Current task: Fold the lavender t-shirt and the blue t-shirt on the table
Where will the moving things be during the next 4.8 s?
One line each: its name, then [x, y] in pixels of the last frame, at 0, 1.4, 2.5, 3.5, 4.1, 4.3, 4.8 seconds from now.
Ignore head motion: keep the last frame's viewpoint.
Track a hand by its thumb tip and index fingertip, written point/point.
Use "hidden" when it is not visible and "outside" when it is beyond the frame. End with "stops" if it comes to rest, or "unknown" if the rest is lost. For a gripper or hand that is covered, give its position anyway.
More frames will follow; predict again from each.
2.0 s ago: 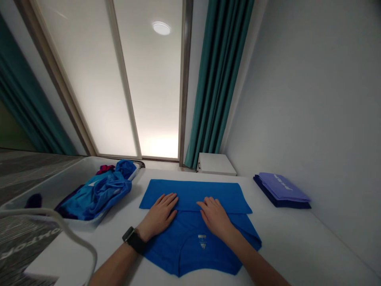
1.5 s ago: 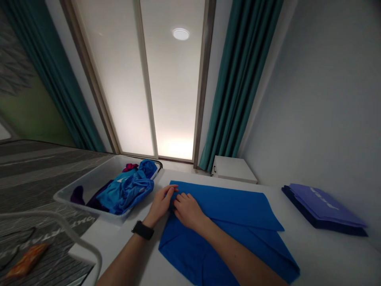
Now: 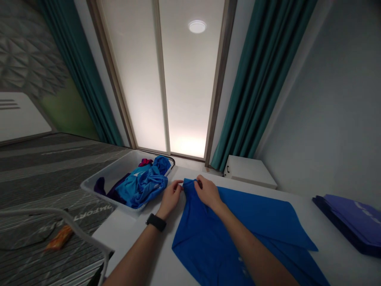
left hand: [181, 185]/[184, 182] [184, 177]/[187, 178] stops
right hand: [194, 183]/[194, 186] [184, 199]/[185, 199] [182, 206]/[184, 207] [181, 208]/[183, 209] [181, 208]/[183, 209] [181, 207]/[183, 209] [183, 204]/[182, 203]

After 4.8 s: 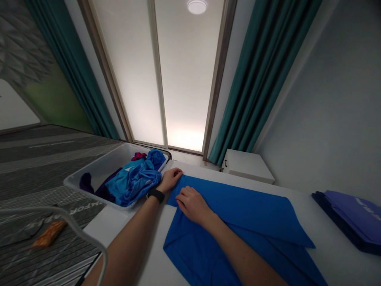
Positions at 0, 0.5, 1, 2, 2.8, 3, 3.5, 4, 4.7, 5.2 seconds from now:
blue t-shirt: [236, 233] [236, 233] [238, 236] [238, 236] [238, 236] [238, 236] [238, 231] [240, 231] [252, 234] [239, 229]
left hand: [181, 173]/[182, 173] [178, 171]/[181, 171] [180, 184]/[183, 175] [197, 199]/[194, 184] [234, 212]/[236, 199] [267, 225]/[266, 221] [318, 250]/[308, 241] [300, 228]/[306, 227] [285, 184]/[290, 181] [310, 222]/[313, 217]
right hand: [177, 202]/[176, 200] [178, 201]/[181, 186] [181, 201]/[182, 186] [226, 217]/[225, 199] [257, 215]/[248, 202] [283, 212]/[268, 204] [320, 216]/[305, 208] [317, 217]/[304, 208] [302, 209]/[289, 198] [281, 194]/[282, 197]

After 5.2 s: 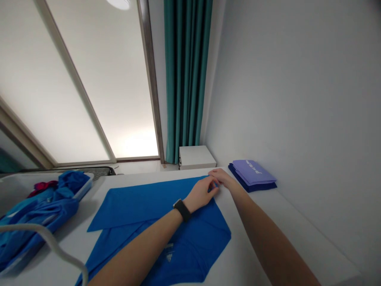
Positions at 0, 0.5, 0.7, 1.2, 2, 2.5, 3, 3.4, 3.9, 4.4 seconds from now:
left hand: [217, 190]/[219, 186] [219, 216]/[220, 212] [218, 216]/[219, 213] [217, 215]/[219, 213] [218, 217]/[222, 205] [194, 195]/[197, 184] [138, 203]/[139, 190] [136, 200]/[138, 189] [139, 207]/[138, 192] [139, 206]/[138, 192]
right hand: [209, 175]/[209, 178] [209, 175]/[207, 174] [209, 175]/[208, 175] [208, 172]/[208, 176] [211, 175]/[207, 174] [201, 185]/[198, 177] [191, 193]/[196, 181] [191, 193]/[196, 181] [197, 193]/[199, 182] [193, 198]/[195, 185]

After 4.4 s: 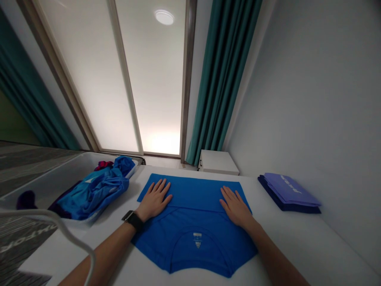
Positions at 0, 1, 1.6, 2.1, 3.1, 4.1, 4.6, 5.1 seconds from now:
blue t-shirt: [195, 216] [195, 216] [195, 216] [195, 216] [198, 214] [197, 207] [197, 197] [198, 201]
left hand: [171, 196]/[170, 184] [200, 236]/[206, 213] [197, 236]/[205, 215] [189, 218]/[195, 202] [162, 178]/[163, 176] [161, 169]/[160, 170] [160, 162]/[161, 163] [146, 179]/[145, 179]
right hand: [220, 200]/[221, 188] [235, 214]/[230, 202] [237, 212]/[231, 200] [231, 211]/[226, 198] [230, 185]/[229, 184] [234, 179]/[232, 179] [236, 170]/[234, 169] [251, 191]/[250, 190]

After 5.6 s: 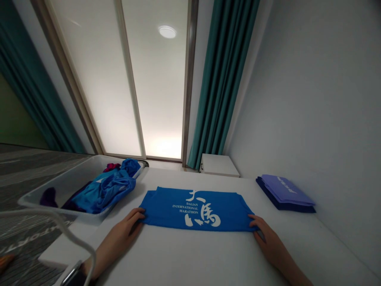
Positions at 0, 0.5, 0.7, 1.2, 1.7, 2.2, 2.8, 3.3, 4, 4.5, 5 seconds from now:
blue t-shirt: [196, 210] [197, 209] [197, 209] [197, 209] [197, 209] [197, 209] [197, 209] [197, 209] [198, 210] [197, 208] [203, 165]
left hand: [142, 223]/[145, 221] [150, 218]/[156, 208] [181, 216]/[187, 201] [195, 211]/[197, 198] [195, 211]/[197, 197] [196, 211]/[196, 197] [196, 211]/[196, 197] [175, 200]/[176, 189] [163, 189]/[166, 187] [159, 191]/[161, 190] [165, 165]/[168, 164]
right hand: [255, 232]/[250, 230] [244, 226]/[240, 222] [216, 214]/[215, 202] [199, 207]/[200, 194] [200, 206]/[201, 194] [212, 204]/[214, 193] [229, 204]/[231, 194] [229, 205]/[231, 195] [232, 198]/[229, 196] [235, 201]/[234, 202] [240, 173]/[237, 172]

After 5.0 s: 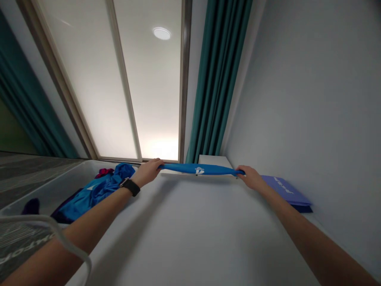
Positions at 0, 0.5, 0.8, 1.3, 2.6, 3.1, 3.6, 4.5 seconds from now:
blue t-shirt: [199, 169] [194, 192] [194, 193] [194, 200] [195, 227] [195, 227] [195, 227] [175, 230]
left hand: [160, 169]/[164, 168] [156, 199]/[161, 196] [155, 201]/[160, 199] [176, 203]/[178, 192] [186, 202]/[187, 191] [188, 210]/[188, 197] [162, 214]/[167, 199] [145, 221]/[153, 206]
right hand: [238, 175]/[234, 174] [236, 205]/[229, 202] [237, 207]/[229, 203] [221, 205]/[218, 196] [199, 204]/[201, 193] unknown

